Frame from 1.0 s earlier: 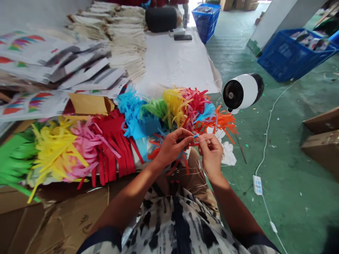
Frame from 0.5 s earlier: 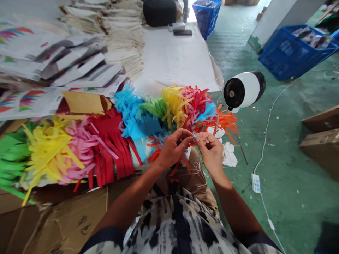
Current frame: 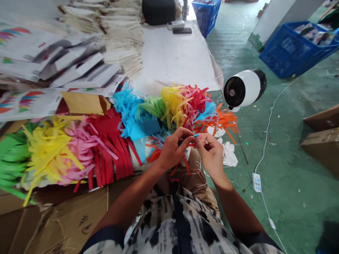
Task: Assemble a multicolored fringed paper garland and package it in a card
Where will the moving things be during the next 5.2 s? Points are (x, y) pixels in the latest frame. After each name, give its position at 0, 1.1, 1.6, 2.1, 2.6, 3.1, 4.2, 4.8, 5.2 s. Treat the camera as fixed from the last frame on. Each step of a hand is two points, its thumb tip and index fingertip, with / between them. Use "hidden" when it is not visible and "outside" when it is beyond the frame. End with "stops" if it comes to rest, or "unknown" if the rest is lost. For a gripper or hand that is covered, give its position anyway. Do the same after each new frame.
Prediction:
fringed paper garland on white string: (184, 158) (180, 161) (182, 162) (186, 163) (187, 161) (181, 159) (177, 155) stops
blue paper tassel: (192, 139) (177, 154) (181, 155) (186, 156) (191, 147) (182, 154) (175, 149) stops
left hand: (194, 137)/(193, 138) (193, 134)/(189, 140) (196, 133)/(191, 141) (197, 137)/(194, 139) (198, 139)/(197, 135) (196, 129)/(195, 129) (183, 115)/(179, 121) (187, 116)/(184, 124) (189, 118)/(187, 124)
right hand: (195, 138)/(195, 143) (195, 140)/(196, 145) (196, 138)/(196, 144) (197, 143)/(197, 149) (206, 139)/(203, 141) (203, 137)/(199, 143) (198, 140)/(195, 145) stops

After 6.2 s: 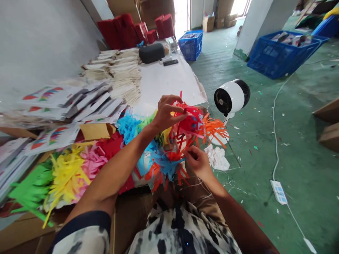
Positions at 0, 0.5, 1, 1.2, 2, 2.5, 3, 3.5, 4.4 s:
fringed paper garland on white string: (167, 168) (167, 169) (167, 169) (166, 170) (173, 172) stops
blue paper tassel: (166, 164) (166, 164) (166, 165) (165, 166) (173, 170) (173, 168) (173, 168) (175, 170) (173, 171)
red paper tassel: (188, 120) (185, 118) (186, 108) (172, 108) (178, 153) (179, 151) (179, 148) (184, 147) (182, 148)
left hand: (183, 109)/(184, 110) (180, 103)/(178, 105) (166, 80)/(165, 82) (147, 75)/(151, 84) (182, 144)/(184, 142) (182, 142)/(184, 142) (183, 145)/(185, 146) (184, 145)/(186, 143) (181, 141)/(181, 141)
right hand: (184, 152)/(185, 156) (183, 153)/(183, 156) (181, 155)/(182, 158) (182, 154)/(183, 157) (184, 143)/(186, 144) (185, 142)/(186, 142) (185, 143)/(186, 145) (185, 142)/(186, 144) (184, 143)/(191, 132)

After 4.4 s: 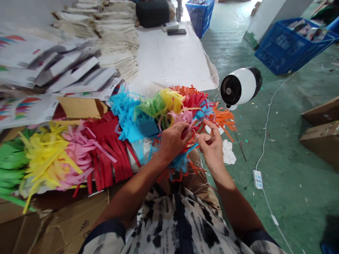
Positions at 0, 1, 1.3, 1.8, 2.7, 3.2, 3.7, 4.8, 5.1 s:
fringed paper garland on white string: (181, 164) (182, 161) (182, 157) (176, 161) (179, 158) (184, 153) (179, 159) (182, 162) (182, 164)
blue paper tassel: (180, 162) (180, 161) (182, 157) (182, 163) (186, 162) (194, 157) (188, 164) (193, 165) (193, 166)
red paper tassel: (190, 138) (189, 142) (185, 143) (173, 148) (175, 149) (182, 146) (173, 157) (178, 160) (179, 162)
pink paper tassel: (181, 116) (181, 116) (181, 116) (188, 118) (194, 120) (169, 125) (177, 139) (187, 131) (190, 132)
left hand: (190, 131)/(190, 130) (196, 128)/(196, 130) (194, 120)/(193, 122) (175, 81)/(184, 92) (191, 123)/(192, 123) (169, 111)/(168, 115) (193, 123)/(188, 124) (185, 127)/(184, 126) (190, 132)/(193, 128)
right hand: (195, 134)/(203, 121) (195, 134)/(195, 133) (198, 130)/(196, 133) (186, 134)/(185, 136) (199, 128)/(197, 130) (203, 126)/(201, 127) (189, 129)/(188, 132) (190, 132)/(191, 140) (192, 130)/(192, 134)

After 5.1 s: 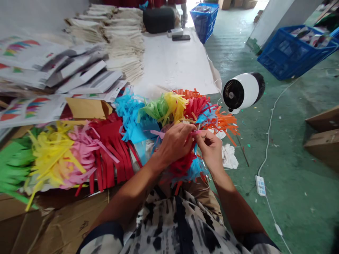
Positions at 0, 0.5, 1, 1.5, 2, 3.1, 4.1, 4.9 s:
fringed paper garland on white string: (184, 167) (184, 165) (185, 165) (186, 165) (188, 168) (179, 164) (186, 168) (189, 160)
blue paper tassel: (195, 169) (195, 169) (198, 169) (196, 168) (198, 172) (194, 171) (201, 173) (201, 164)
red paper tassel: (181, 165) (181, 163) (182, 164) (183, 164) (187, 168) (181, 169) (189, 175) (191, 166)
pink paper tassel: (193, 135) (185, 144) (185, 147) (188, 144) (180, 158) (166, 160) (177, 165) (182, 160)
yellow paper tassel: (176, 105) (176, 105) (176, 105) (176, 105) (176, 105) (184, 112) (188, 116) (189, 115)
left hand: (193, 135)/(195, 131) (199, 128)/(200, 128) (202, 128)/(201, 125) (201, 126)/(196, 129) (204, 141)/(201, 125) (187, 112)/(182, 117) (199, 134)/(202, 132) (205, 136)/(208, 134)
right hand: (195, 134)/(194, 137) (196, 134)/(198, 143) (195, 135)/(198, 145) (196, 136)/(198, 138) (204, 132)/(203, 135) (193, 135)/(191, 137) (206, 133)/(206, 137) (210, 130)/(208, 133)

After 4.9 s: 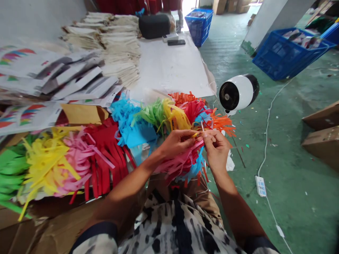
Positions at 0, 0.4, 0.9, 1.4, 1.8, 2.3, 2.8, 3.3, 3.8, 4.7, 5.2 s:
blue paper tassel: (196, 168) (198, 167) (197, 166) (197, 166) (196, 168) (196, 170) (197, 170) (197, 174) (199, 175) (199, 174) (198, 171)
pink paper tassel: (177, 164) (178, 164) (176, 163) (177, 162) (178, 164) (177, 170) (177, 171) (175, 166) (176, 164) (174, 165) (177, 166)
yellow paper tassel: (179, 120) (180, 119) (179, 118) (178, 117) (178, 116) (177, 120) (177, 120) (175, 131) (175, 130) (191, 139) (196, 141)
green paper tassel: (153, 114) (153, 114) (153, 114) (153, 114) (153, 114) (153, 114) (153, 114) (153, 114) (154, 112) (161, 125) (167, 131)
left hand: (200, 139)/(203, 137) (200, 140)/(200, 142) (199, 139)/(200, 137) (195, 131)/(189, 131) (196, 129)/(189, 129) (198, 142)/(196, 142) (192, 145)/(191, 140) (165, 136)/(170, 137) (162, 126)/(165, 126) (195, 129)/(191, 124) (197, 133)/(192, 134)
right hand: (204, 133)/(202, 136) (199, 136)/(198, 133) (201, 135)/(199, 136) (203, 134)/(200, 135) (202, 136)/(199, 141) (203, 138)/(200, 134) (197, 138)/(196, 140) (206, 134)/(204, 139) (209, 134)/(207, 138) (210, 134)/(205, 139) (207, 132)/(204, 137)

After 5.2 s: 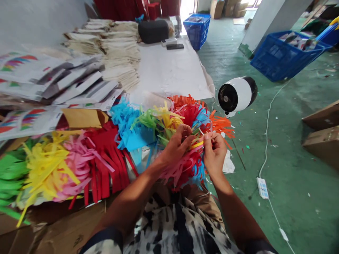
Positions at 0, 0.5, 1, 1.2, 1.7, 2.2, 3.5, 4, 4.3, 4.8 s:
fringed paper garland on white string: (186, 168) (185, 169) (185, 170) (185, 170) (185, 170) (185, 171) (185, 171) (187, 168) (187, 171) (172, 183)
blue paper tassel: (198, 174) (199, 173) (199, 174) (199, 173) (199, 173) (198, 173) (198, 172) (200, 174) (198, 181) (181, 192)
red paper tassel: (186, 175) (187, 174) (188, 175) (188, 174) (186, 174) (185, 175) (185, 174) (187, 172) (189, 161) (164, 201)
pink paper tassel: (177, 169) (176, 171) (175, 172) (175, 173) (175, 173) (172, 173) (172, 175) (174, 174) (173, 182) (153, 200)
yellow paper tassel: (195, 144) (193, 147) (192, 148) (192, 148) (192, 148) (192, 147) (192, 147) (195, 146) (191, 151) (184, 166)
green paper tassel: (166, 134) (168, 135) (167, 134) (167, 134) (166, 134) (166, 135) (165, 138) (193, 144) (190, 150) (184, 161)
right hand: (206, 134)/(204, 139) (198, 138)/(196, 138) (197, 139)/(195, 142) (198, 139)/(196, 142) (199, 139)/(197, 143) (199, 138)/(197, 141) (195, 139)/(196, 132) (203, 138)/(201, 141) (197, 145)/(197, 149) (204, 148)/(201, 151)

